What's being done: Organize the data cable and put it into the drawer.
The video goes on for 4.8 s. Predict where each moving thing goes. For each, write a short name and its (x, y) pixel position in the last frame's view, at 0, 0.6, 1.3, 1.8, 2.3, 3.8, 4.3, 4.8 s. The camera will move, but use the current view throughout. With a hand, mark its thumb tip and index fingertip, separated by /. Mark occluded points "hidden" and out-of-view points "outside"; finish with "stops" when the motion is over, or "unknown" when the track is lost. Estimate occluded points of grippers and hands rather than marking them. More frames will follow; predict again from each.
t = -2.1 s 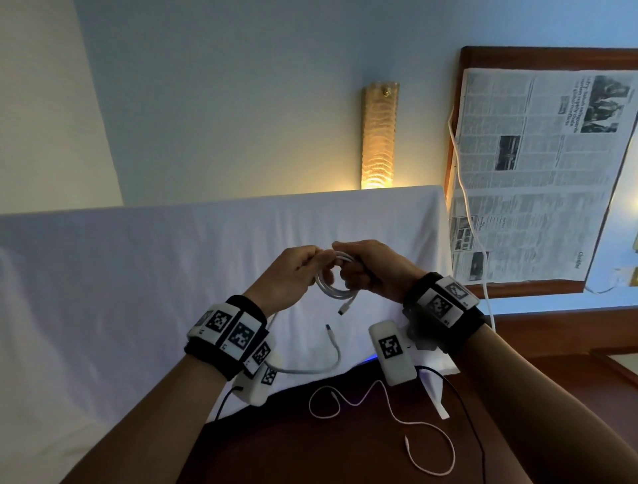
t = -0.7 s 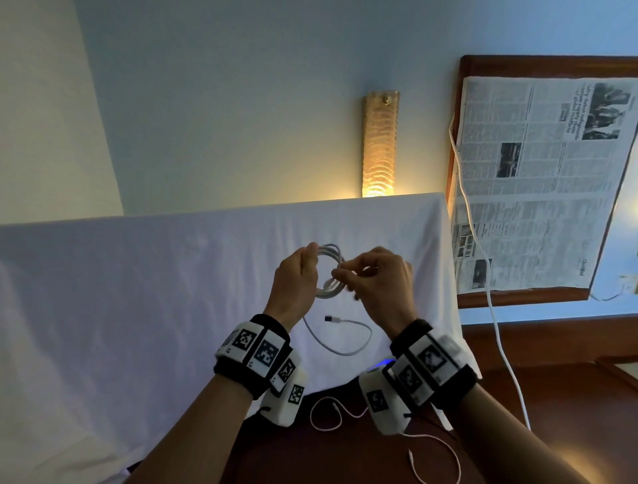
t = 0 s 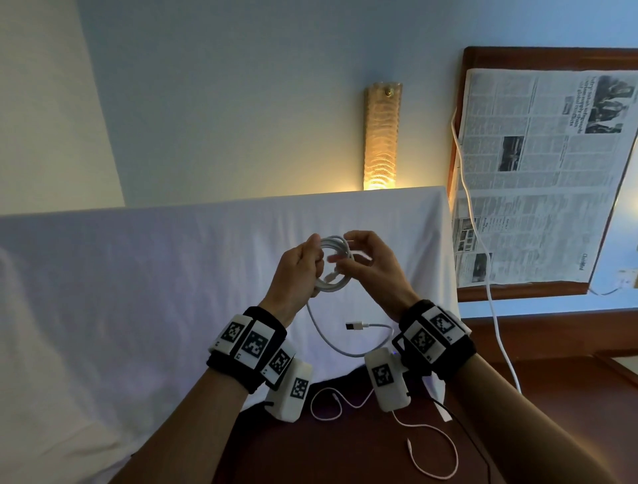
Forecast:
white data cable: (333, 264) (329, 262) (372, 231) (356, 262) (356, 271) (372, 240) (352, 272) (338, 245)
left hand: (316, 234)/(320, 264) (311, 226)/(314, 259) (286, 266)/(291, 284) (341, 246)/(331, 271) (308, 276)/(320, 284) (318, 269)/(324, 275) (346, 224)/(353, 257) (314, 221)/(321, 246)
right hand: (337, 262)/(342, 245) (354, 248)/(337, 274) (404, 213)/(401, 230) (368, 244)/(366, 271) (370, 239)/(375, 262) (392, 211)/(388, 228) (345, 224)/(347, 245) (369, 256)/(361, 250)

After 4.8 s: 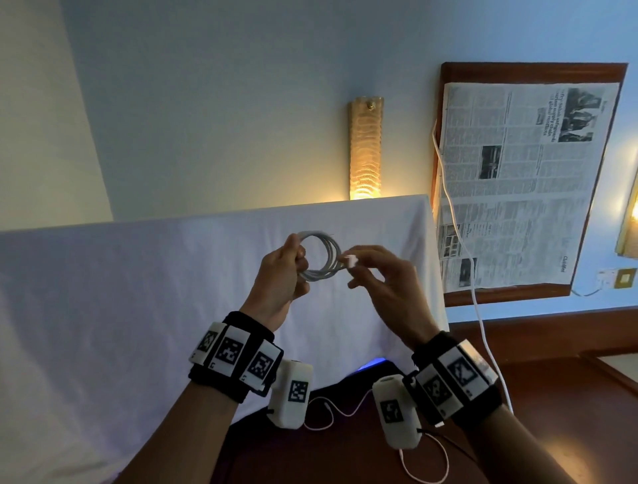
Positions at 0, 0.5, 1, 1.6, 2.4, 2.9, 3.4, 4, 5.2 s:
white data cable: (319, 255) (328, 257) (336, 279) (341, 277) (378, 392) hidden hidden outside hidden
thin white data cable: (363, 403) (363, 403) (363, 403) (363, 403) (363, 403) (363, 403) (363, 403) (363, 403) (414, 350)
left hand: (296, 233)/(303, 257) (298, 239)/(311, 261) (317, 257)/(324, 282) (329, 252)/(332, 283) (372, 395)/(376, 402) unknown
right hand: (349, 265)/(341, 260) (358, 272)/(348, 268) (356, 263)/(351, 249) (346, 252)/(349, 248) (394, 386)/(403, 383) unknown

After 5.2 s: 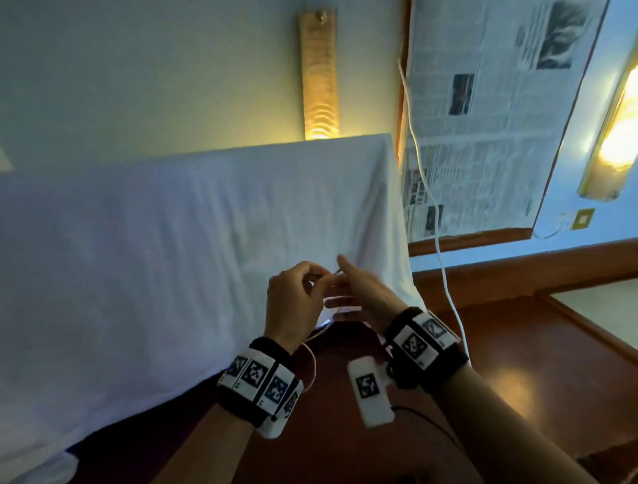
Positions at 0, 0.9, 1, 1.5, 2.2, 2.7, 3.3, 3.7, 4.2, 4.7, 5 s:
thin white data cable: (315, 337) (201, 174) (202, 164) (270, 252) (233, 193) (280, 235) (246, 207) (280, 172) (257, 209) (248, 212) (242, 208)
left hand: (331, 274)/(329, 278) (174, 143)/(189, 164) (170, 144)/(187, 163) (251, 298)/(227, 329) (189, 155)/(187, 194) (247, 288)/(230, 315) (202, 155)/(203, 191) (194, 250)/(202, 270) (211, 181)/(210, 210) (220, 175)/(237, 208) (205, 174)/(213, 204)
right hand: (338, 257)/(319, 287) (246, 155)/(242, 176) (235, 151)/(225, 175) (260, 132)/(245, 155) (233, 146)/(223, 161) (265, 146)/(252, 170) (240, 162)/(229, 192) (292, 126)/(280, 139) (245, 173)/(237, 206) (243, 167)/(238, 197) (252, 186)/(248, 202)

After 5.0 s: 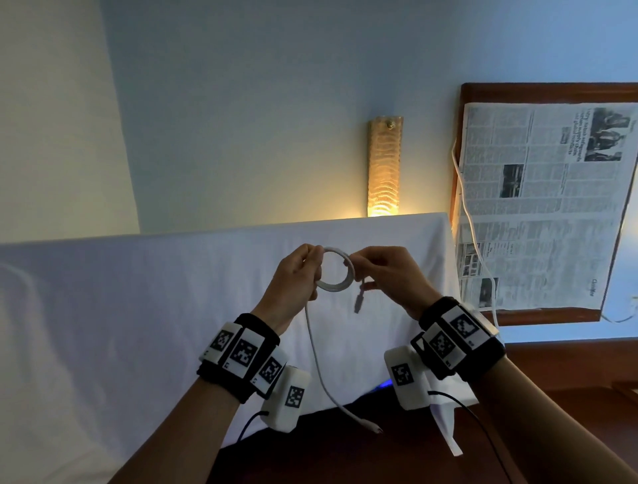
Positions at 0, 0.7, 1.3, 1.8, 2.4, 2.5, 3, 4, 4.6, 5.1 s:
thin white data cable: (335, 271) (340, 268) (335, 267) (380, 237) (348, 273) (349, 274) (345, 273) (361, 259) (342, 272) (329, 259)
left hand: (320, 246)/(324, 269) (325, 246)/(333, 265) (317, 243)/(324, 262) (285, 285)/(290, 301) (335, 240)/(333, 256) (334, 245)/(327, 256) (313, 261)/(316, 258) (332, 279)/(337, 308) (329, 239)/(340, 267) (308, 251)/(320, 263)
right hand: (351, 256)/(346, 268) (343, 264)/(359, 265) (356, 252)/(347, 276) (405, 220)/(400, 230) (362, 244)/(353, 271) (365, 242)/(361, 268) (363, 245)/(361, 264) (371, 229)/(367, 252) (351, 235)/(349, 239) (363, 273)/(355, 271)

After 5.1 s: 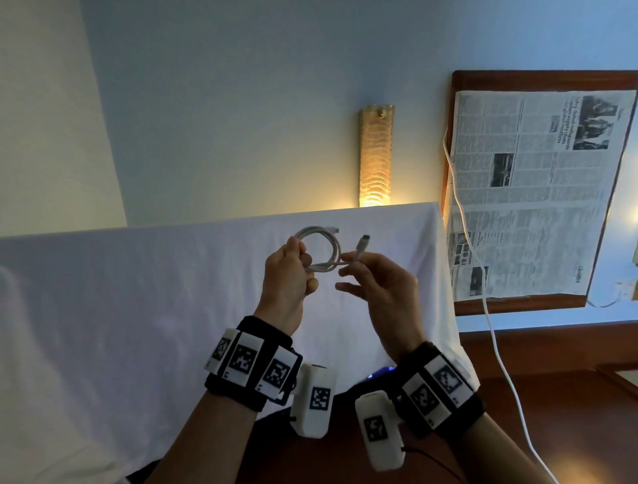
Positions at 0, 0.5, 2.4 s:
thin white data cable: (319, 250) (330, 259) hidden
left hand: (298, 242)/(310, 254) (308, 248)/(319, 264) unknown

